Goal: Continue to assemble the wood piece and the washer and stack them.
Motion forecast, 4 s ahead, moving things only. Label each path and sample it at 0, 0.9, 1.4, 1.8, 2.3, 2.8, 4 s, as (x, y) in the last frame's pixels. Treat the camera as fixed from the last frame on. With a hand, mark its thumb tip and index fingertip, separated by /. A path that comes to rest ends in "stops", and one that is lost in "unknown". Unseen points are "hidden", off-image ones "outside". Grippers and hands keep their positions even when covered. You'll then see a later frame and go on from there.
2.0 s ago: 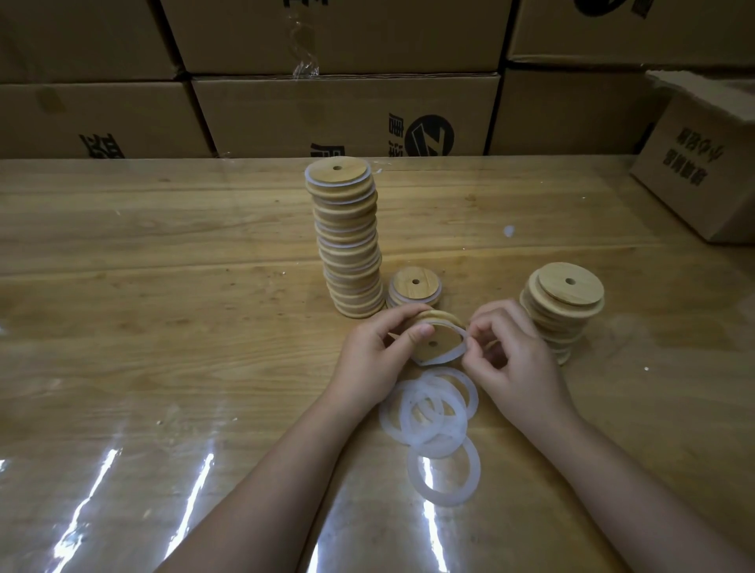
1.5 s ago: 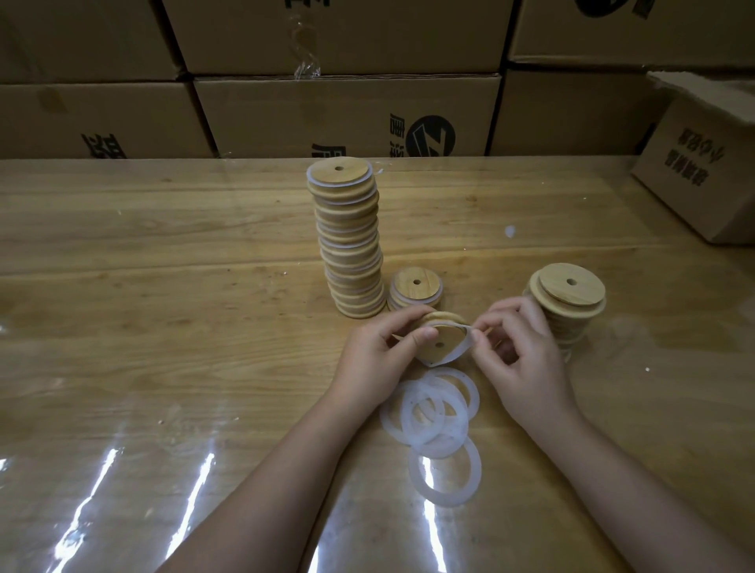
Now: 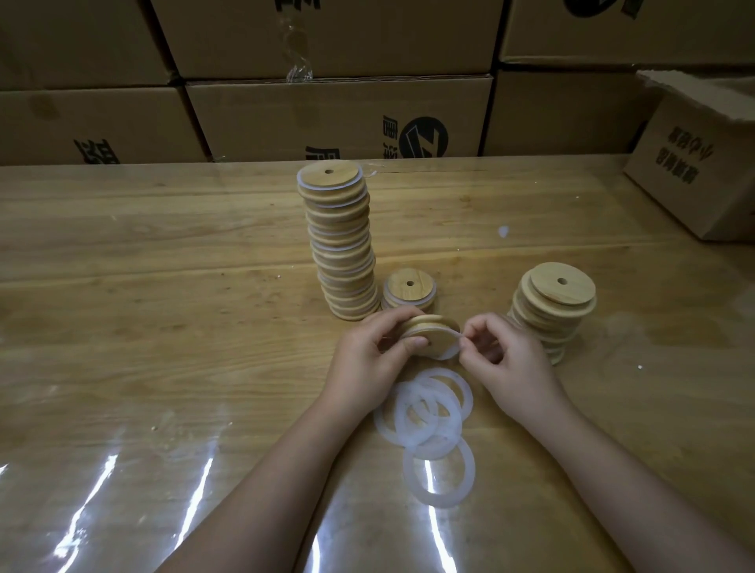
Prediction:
round wooden lid with hole: (431, 337) (427, 336) (427, 336) (427, 334) (430, 330) (428, 328) (417, 286)
translucent silicone ring: (433, 343) (429, 340) (429, 340) (428, 338) (431, 333) (429, 330) (417, 286)
left hand: (423, 337)/(427, 310) (427, 335)/(430, 314) (427, 337)/(426, 317) (426, 336)/(427, 315) (422, 334)/(416, 321) (417, 328)/(412, 317) (403, 321)/(394, 289)
right hand: (458, 345)/(462, 345) (459, 339)/(455, 337) (459, 336)/(455, 332) (458, 338)/(463, 332) (461, 333)/(467, 330) (455, 337)/(460, 326) (450, 343)/(433, 298)

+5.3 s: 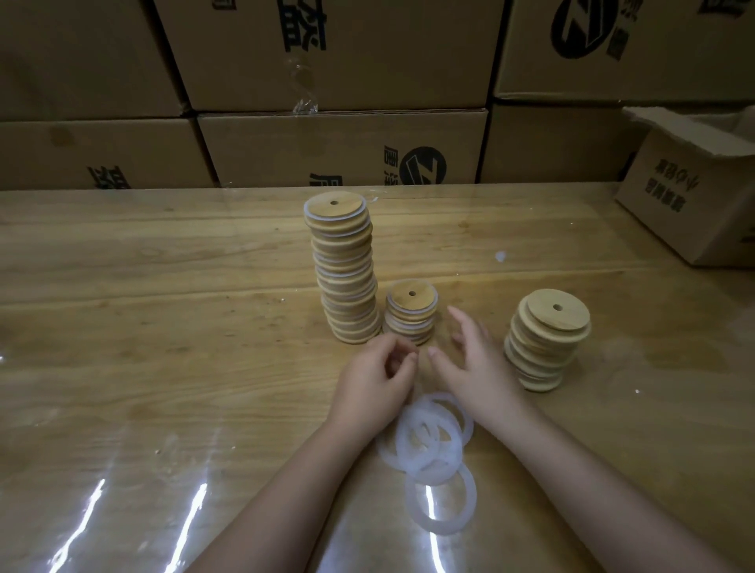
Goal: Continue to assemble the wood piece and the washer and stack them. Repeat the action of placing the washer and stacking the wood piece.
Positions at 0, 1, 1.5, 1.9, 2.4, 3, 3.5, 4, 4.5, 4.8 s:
round wooden lid with hole: (556, 313) (556, 313) (556, 313) (536, 321) (510, 331) (403, 332) (409, 330) (432, 352) (438, 356) (439, 355)
translucent silicone ring: (407, 439) (407, 439) (407, 439) (407, 439) (407, 439) (407, 439) (413, 426) (434, 369) (439, 364) (439, 362)
left hand: (411, 354)/(415, 358) (401, 347)/(411, 345) (401, 348)/(409, 348) (401, 345)/(411, 346) (409, 346)/(416, 345) (380, 321)/(390, 309) (397, 328)/(396, 314) (425, 354)/(428, 325) (426, 354)/(426, 350) (419, 346)/(423, 345)
right hand: (425, 348)/(444, 299) (406, 318)/(423, 296) (399, 321)/(422, 293) (495, 325)/(512, 287) (517, 350)/(503, 311) (430, 383)/(438, 363) (425, 405)/(426, 404) (452, 354)/(455, 356) (455, 352)/(458, 350) (457, 351)/(460, 349)

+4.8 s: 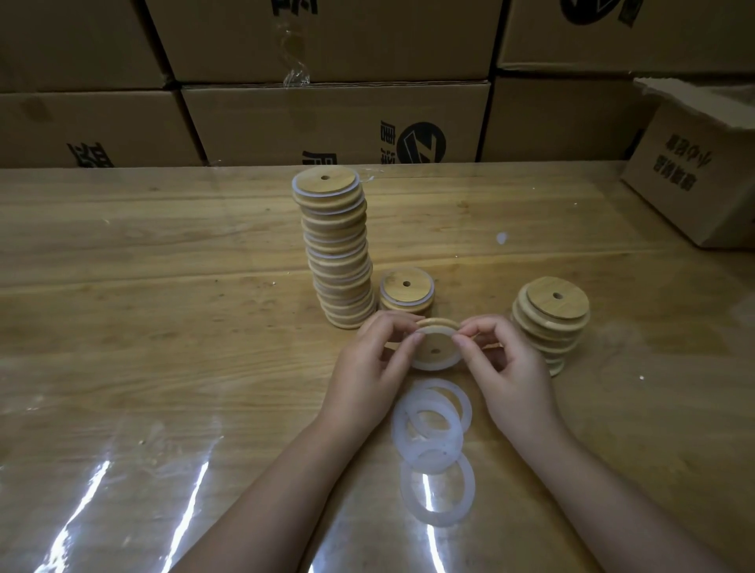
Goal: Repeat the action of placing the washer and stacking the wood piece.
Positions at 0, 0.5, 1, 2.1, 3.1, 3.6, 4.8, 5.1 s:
round wooden lid with hole: (436, 341) (436, 343) (436, 345) (426, 350) (420, 340) (433, 346) (424, 345) (420, 348)
translucent silicone ring: (436, 348) (436, 351) (436, 353) (426, 359) (420, 347) (431, 355) (426, 351) (422, 354)
left hand: (416, 332)/(420, 330) (415, 331)/(420, 329) (414, 331)/(420, 329) (423, 337)/(424, 336) (407, 326)/(410, 324) (428, 342)/(428, 330) (411, 332)/(414, 331) (418, 335)/(428, 315)
right hand: (456, 337)/(459, 335) (460, 340)/(458, 336) (461, 337)/(459, 335) (451, 346)/(446, 346) (447, 350)/(446, 350) (455, 343)/(455, 341) (453, 351)/(451, 352) (446, 360)/(447, 356)

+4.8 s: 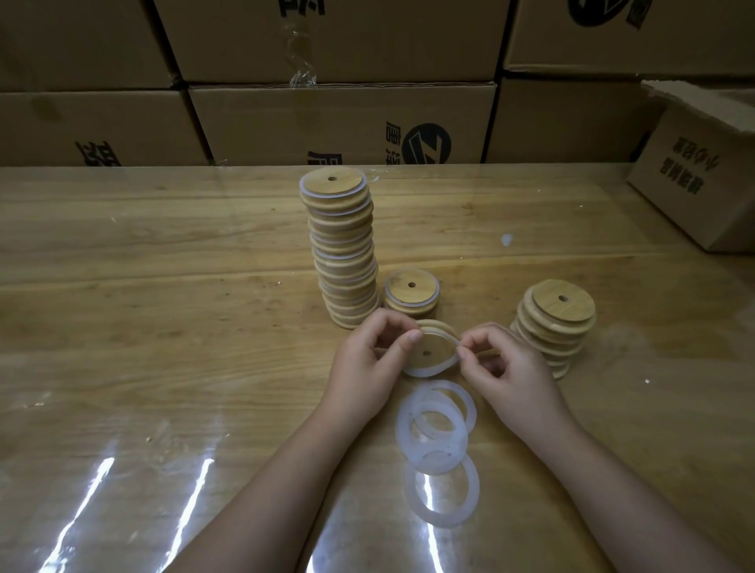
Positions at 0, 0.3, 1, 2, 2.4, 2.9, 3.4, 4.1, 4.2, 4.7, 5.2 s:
left hand: (416, 333)/(419, 332) (424, 336)/(433, 316) (423, 334)/(435, 323) (433, 347)/(438, 317) (429, 348)/(434, 318) (430, 349)/(430, 325) (428, 348)/(432, 324) (428, 348)/(430, 324) (427, 347)/(431, 321) (430, 347)/(434, 320) (436, 352)/(437, 325)
right hand: (458, 353)/(456, 353) (451, 361)/(452, 358) (454, 359)/(453, 355) (470, 352)/(476, 352) (469, 355)/(476, 358) (451, 362)/(455, 365) (462, 360)/(466, 362) (458, 352)/(458, 354) stops

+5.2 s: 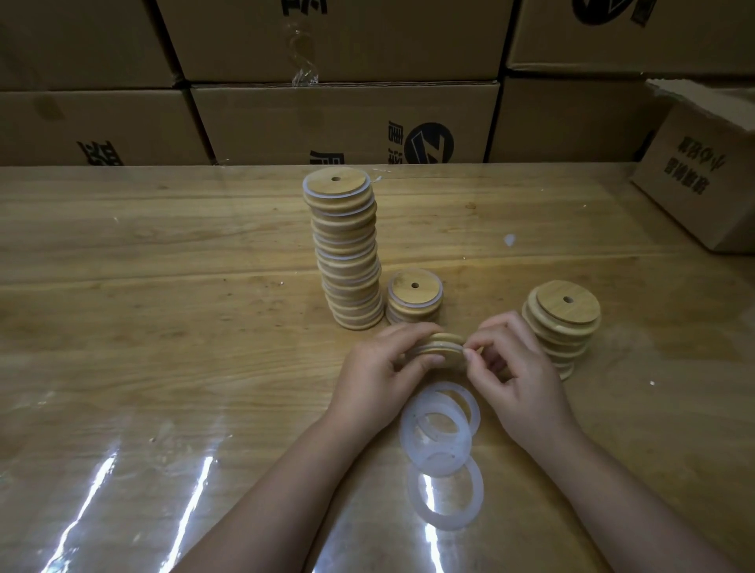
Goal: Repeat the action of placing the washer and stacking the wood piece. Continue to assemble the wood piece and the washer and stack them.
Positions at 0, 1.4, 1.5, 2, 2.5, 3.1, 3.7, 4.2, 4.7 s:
round wooden lid with hole: (438, 351) (415, 304) (416, 301) (420, 280) stops
translucent silicone ring: (439, 353) (415, 304) (416, 301) (420, 282) stops
round wooden lid with hole: (566, 305) (566, 305) (566, 305) (566, 305) (566, 305) (560, 306) (483, 327) (413, 320) (434, 328)
translucent silicone ring: (435, 430) (435, 430) (435, 430) (435, 430) (435, 430) (435, 430) (435, 430) (433, 424) (434, 396)
left hand: (439, 353)/(440, 326) (406, 325)/(389, 293) (407, 326)/(389, 290) (417, 336)/(423, 317) (414, 336)/(426, 323) (414, 343)/(431, 342) (431, 339)/(439, 323) (401, 315)/(401, 302) (424, 334)/(424, 305)
right hand: (466, 351)/(464, 352) (457, 361)/(434, 328) (457, 361)/(433, 324) (452, 362)/(439, 308) (448, 364)/(432, 307) (530, 325)/(536, 285) (460, 348)/(492, 283) (427, 419)/(436, 401) (448, 375)/(446, 362)

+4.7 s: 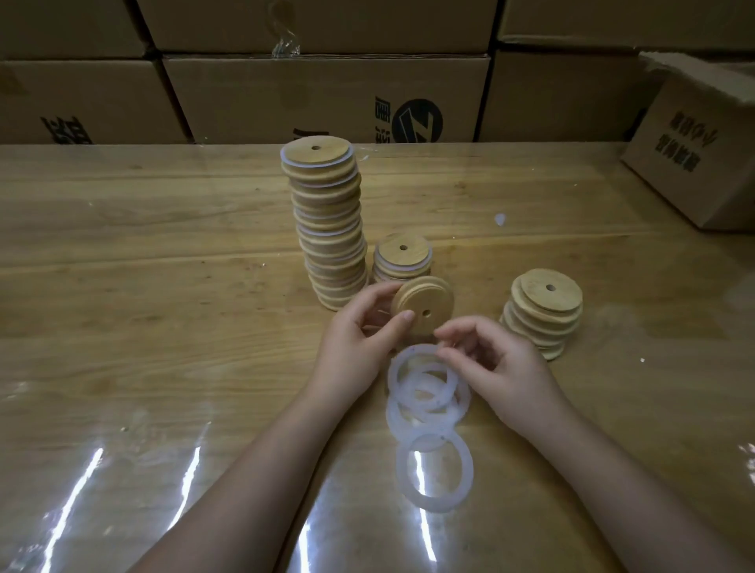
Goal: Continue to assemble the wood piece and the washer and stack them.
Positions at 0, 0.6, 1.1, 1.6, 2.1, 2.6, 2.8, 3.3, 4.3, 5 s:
round wooden lid with hole: (422, 307) (436, 327) (437, 332) (439, 331) (437, 330) (434, 328) (429, 331) (422, 333) (427, 329) (422, 326)
translucent silicone ring: (422, 377) (441, 343) (439, 339) (441, 341) (438, 338) (435, 335) (430, 341) (422, 342) (428, 335) (424, 332)
left hand: (411, 314)/(412, 284) (430, 326)/(438, 315) (429, 323)/(423, 320) (424, 320)/(425, 318) (414, 317)/(415, 319) (411, 313)/(408, 321) (419, 318)/(424, 310) (420, 316)/(415, 317) (418, 317)/(423, 300) (411, 311)/(417, 297)
right hand: (437, 355)/(434, 342) (455, 326)/(455, 324) (456, 322)/(458, 321) (458, 316)/(461, 318) (458, 320)/(459, 321) (459, 320)/(457, 322) (453, 323)/(453, 326) (449, 331)/(446, 331) (456, 327)/(454, 324) (454, 333)/(450, 328)

